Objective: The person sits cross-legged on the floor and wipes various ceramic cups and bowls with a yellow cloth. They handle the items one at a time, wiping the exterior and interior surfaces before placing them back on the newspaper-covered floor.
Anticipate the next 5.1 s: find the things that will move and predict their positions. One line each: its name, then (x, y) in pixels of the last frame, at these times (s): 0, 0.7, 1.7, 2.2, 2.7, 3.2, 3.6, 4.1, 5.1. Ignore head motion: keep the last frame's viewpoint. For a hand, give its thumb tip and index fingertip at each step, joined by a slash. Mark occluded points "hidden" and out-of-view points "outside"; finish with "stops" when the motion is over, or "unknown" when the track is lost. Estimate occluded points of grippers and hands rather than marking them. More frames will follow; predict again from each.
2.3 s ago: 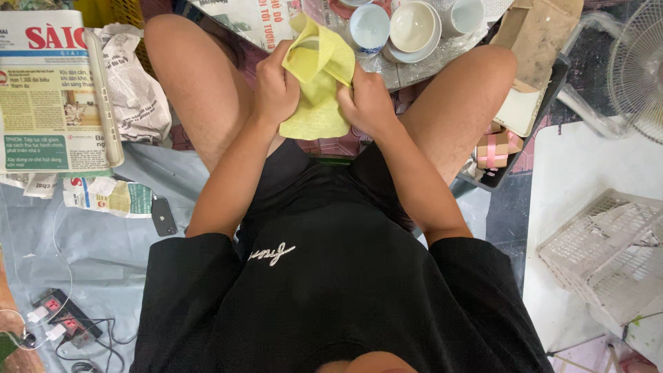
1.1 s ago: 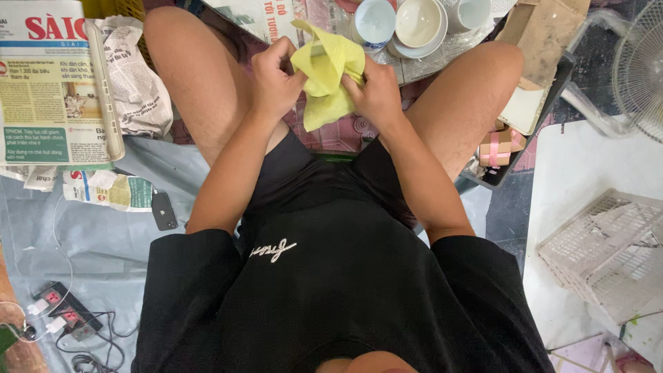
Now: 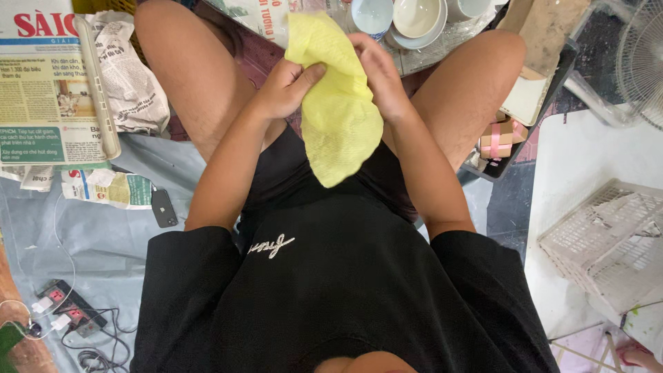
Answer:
yellow cloth: (334, 98) (330, 77) (318, 61) (332, 62) (322, 48) (317, 47) (326, 64) (326, 50) (325, 56)
left hand: (322, 68)/(332, 75) (303, 51)/(306, 68) (305, 57)/(305, 47) (318, 54)/(319, 37) (300, 36)/(298, 31) (305, 39)/(297, 39) (316, 48)/(318, 43) (320, 52)/(303, 41) (318, 58)/(299, 51)
right hand: (354, 57)/(344, 56) (326, 87)/(329, 54) (346, 59)/(341, 51) (353, 59)/(348, 24) (358, 47)/(353, 11) (355, 58)/(351, 31) (355, 45)/(365, 54) (338, 57)/(346, 28) (331, 66)/(349, 62)

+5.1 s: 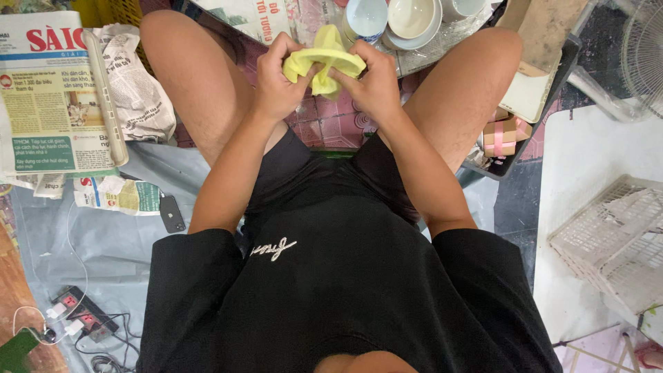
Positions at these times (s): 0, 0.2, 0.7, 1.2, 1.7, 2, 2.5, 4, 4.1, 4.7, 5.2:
yellow cloth: (324, 60) (325, 66) (315, 49) (335, 51) (318, 56) (315, 60) (325, 67) (317, 56) (314, 55) (341, 57) (305, 44)
white bowl with blue pattern: hidden hidden (334, 57) hidden hidden hidden (326, 67) hidden hidden hidden (314, 49)
left hand: (317, 62)/(299, 56) (319, 62)/(292, 61) (282, 42)/(277, 32) (311, 57)/(307, 61) (308, 56)/(306, 30) (310, 63)/(307, 44) (304, 54)/(301, 45) (314, 55)/(301, 21) (314, 56)/(300, 27) (318, 59)/(315, 64) (309, 63)/(300, 34)
right hand: (330, 70)/(348, 65) (331, 70)/(353, 66) (356, 49)/(354, 42) (361, 47)/(358, 34) (335, 80)/(336, 34) (342, 67)/(333, 39) (350, 57)/(351, 52) (346, 62)/(354, 49) (346, 64)/(344, 45) (354, 44)/(358, 44) (348, 64)/(348, 43)

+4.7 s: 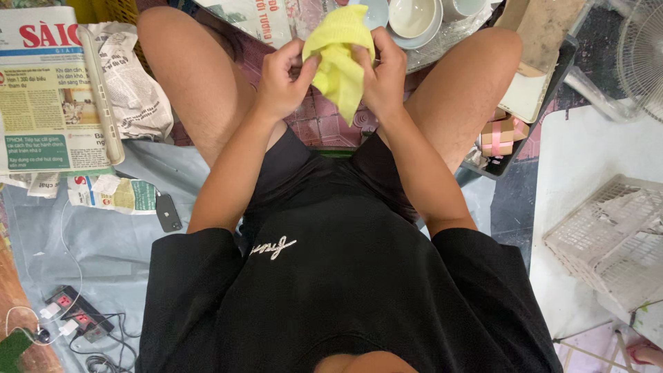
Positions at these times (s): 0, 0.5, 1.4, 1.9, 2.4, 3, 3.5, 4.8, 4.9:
yellow cloth: (340, 56) (304, 42) (326, 34) (322, 47) (317, 65) (337, 59) (342, 53) (304, 53) (298, 51)
white bowl with blue pattern: hidden (314, 48) hidden hidden (325, 42) hidden hidden (305, 43) (300, 40)
left hand: (317, 58)/(314, 62) (308, 61)/(300, 33) (316, 74)/(318, 46) (306, 55)/(310, 37) (307, 56)/(306, 44) (325, 75)/(322, 45) (311, 52)/(314, 39) (294, 45)/(293, 26) (291, 44)/(293, 27)
right hand: (354, 42)/(357, 42) (347, 63)/(347, 41) (321, 78)/(310, 59) (352, 56)/(359, 27) (328, 74)/(355, 35) (373, 35)/(359, 36) (356, 37)/(349, 34) (334, 80)/(332, 59) (337, 75)/(352, 39)

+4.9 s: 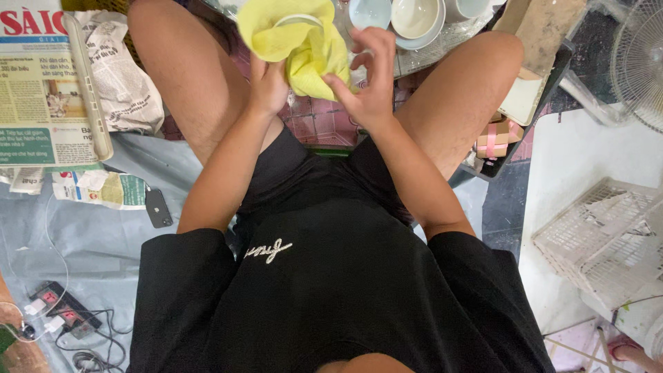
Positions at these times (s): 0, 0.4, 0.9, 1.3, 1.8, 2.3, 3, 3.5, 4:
yellow cloth: (295, 47) (315, 68) (303, 46) (310, 60) (316, 74) (320, 61) (321, 83) (343, 63) (336, 49)
white bowl with blue pattern: (297, 35) (298, 40) (300, 45) (306, 50) (315, 57) (319, 50) (347, 36) (370, 25) (337, 39)
left hand: (288, 39)/(290, 21) (312, 68)/(300, 52) (298, 51)/(294, 30) (307, 56)/(300, 41) (323, 66)/(306, 29) (317, 61)/(310, 39) (316, 68)/(304, 60) (300, 88)/(289, 27) (289, 65)/(280, 18)
right hand: (335, 73)/(352, 38) (346, 66)/(347, 52) (330, 62)/(333, 43) (337, 59)/(346, 53) (341, 57)/(351, 48) (354, 56)/(355, 46) (336, 68)/(350, 61) (401, 9)/outside (380, 16)/(369, 6)

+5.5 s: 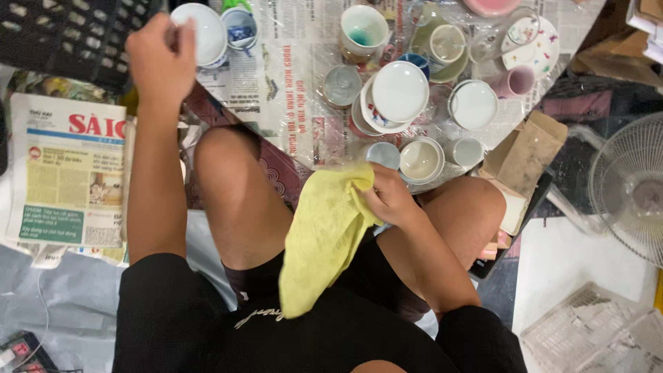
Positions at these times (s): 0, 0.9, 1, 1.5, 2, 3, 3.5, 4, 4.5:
yellow cloth: (323, 230) (340, 206) (342, 195) (310, 192) (317, 170) (325, 158) (331, 164) (323, 158) (331, 165)
white bowl with blue pattern: (197, 34) (199, 50) stops
white cup with green inside: (364, 31) (285, 16) (284, 49) hidden hidden hidden hidden hidden hidden
left hand: (200, 26)/(189, 39) (304, 29)/outside (263, 68)/(244, 8) (316, 174)/(333, 149) (336, 180)/(339, 161) (316, 151)/(327, 157) (319, 172)/(326, 145) (322, 158)/(328, 145) (320, 161)/(323, 135)
right hand: (365, 188)/(355, 182) (358, 164)/(352, 174) (363, 152)/(361, 166) (345, 226)/(327, 196) (318, 201)/(325, 188) (333, 185)/(329, 176) (336, 179)/(332, 168) (332, 177)/(328, 165) (340, 173)/(336, 161)

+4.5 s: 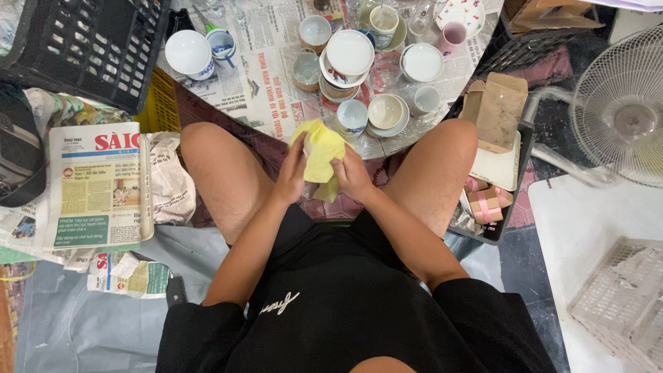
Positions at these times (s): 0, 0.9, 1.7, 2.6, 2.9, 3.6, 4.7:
yellow cloth: (320, 153) (321, 148) (311, 153) (318, 159) (307, 161) (300, 165) (330, 145)
left hand: (309, 150)/(309, 130) (322, 168)/(310, 139) (314, 150)/(337, 141) (297, 144)/(322, 126) (307, 163)/(331, 136) (309, 156)/(324, 131) (322, 145)/(330, 136)
right hand: (329, 158)/(324, 149) (331, 160)/(324, 151) (321, 180)/(324, 132) (324, 189)/(330, 130) (313, 204)/(321, 136) (305, 185)/(316, 134) (330, 166)/(330, 154)

